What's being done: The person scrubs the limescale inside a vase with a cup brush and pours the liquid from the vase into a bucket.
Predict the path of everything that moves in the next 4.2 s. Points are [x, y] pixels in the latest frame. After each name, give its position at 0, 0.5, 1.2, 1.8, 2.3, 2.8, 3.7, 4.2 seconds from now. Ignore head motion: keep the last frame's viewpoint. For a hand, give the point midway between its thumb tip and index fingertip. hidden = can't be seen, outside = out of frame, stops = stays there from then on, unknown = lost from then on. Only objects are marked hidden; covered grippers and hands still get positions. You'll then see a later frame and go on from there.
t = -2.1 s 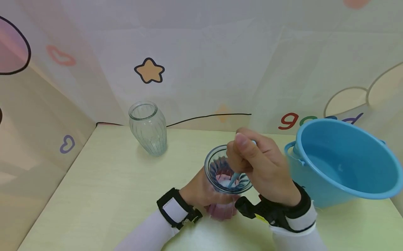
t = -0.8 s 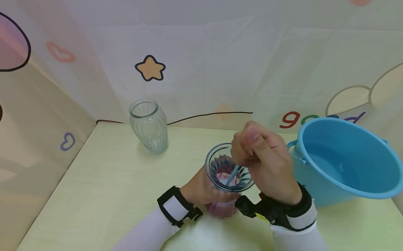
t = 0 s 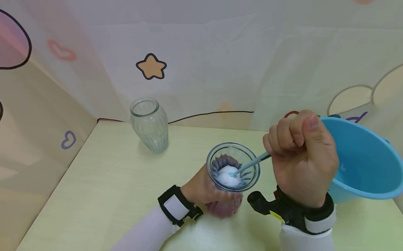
cup brush with white sponge head and blue handle: [257, 160] [237, 166] [231, 169] [236, 167] [238, 171] [245, 169] [235, 172] [241, 169]
right hand: [299, 131] [262, 139] [243, 145] [242, 146] [243, 147] [273, 154] [237, 148] [256, 146]

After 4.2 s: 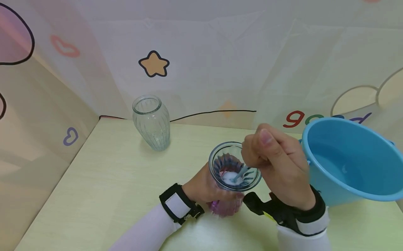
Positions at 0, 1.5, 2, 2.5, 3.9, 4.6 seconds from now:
cup brush with white sponge head and blue handle: [244, 169] [231, 177] [235, 177] [254, 161] [243, 166] [242, 166]
right hand: [260, 146] [230, 160] [236, 155] [286, 137] [265, 143] [252, 146]

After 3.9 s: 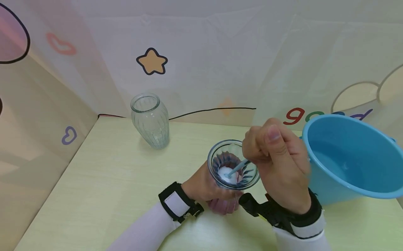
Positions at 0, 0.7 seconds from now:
right hand: [264, 142] [251, 145]

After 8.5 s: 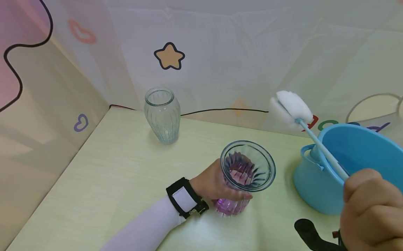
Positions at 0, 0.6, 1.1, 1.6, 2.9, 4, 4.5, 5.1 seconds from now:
cup brush with white sponge head and blue handle: hidden hidden [289, 163] [278, 165] [277, 170] [280, 176] [281, 178] [281, 180]

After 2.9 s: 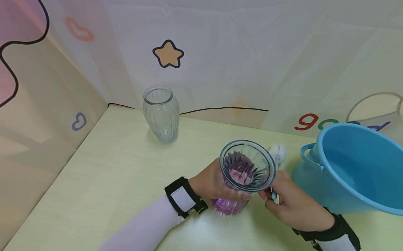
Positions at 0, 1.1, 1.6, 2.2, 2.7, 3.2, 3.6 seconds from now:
cup brush with white sponge head and blue handle: [276, 170] [279, 175] [281, 177] [280, 180] stops
right hand: [260, 192] [251, 196] [248, 198] [248, 199] [247, 196] [242, 183] [232, 185]

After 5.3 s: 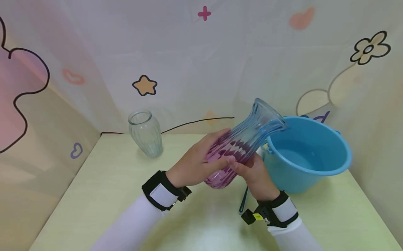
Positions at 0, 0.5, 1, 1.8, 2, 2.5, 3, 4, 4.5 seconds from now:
blue and pink ribbed glass vase: [242, 144] [253, 139] [263, 134] [268, 132] [268, 133] [274, 134] [279, 133] [263, 131] [246, 133]
left hand: [232, 143] [241, 134] [253, 134] [263, 127] [264, 126] [274, 126] [283, 130] [246, 130] [219, 137]
right hand: [235, 146] [242, 139] [255, 130] [262, 127] [260, 127] [264, 127] [269, 130] [254, 130] [236, 135]

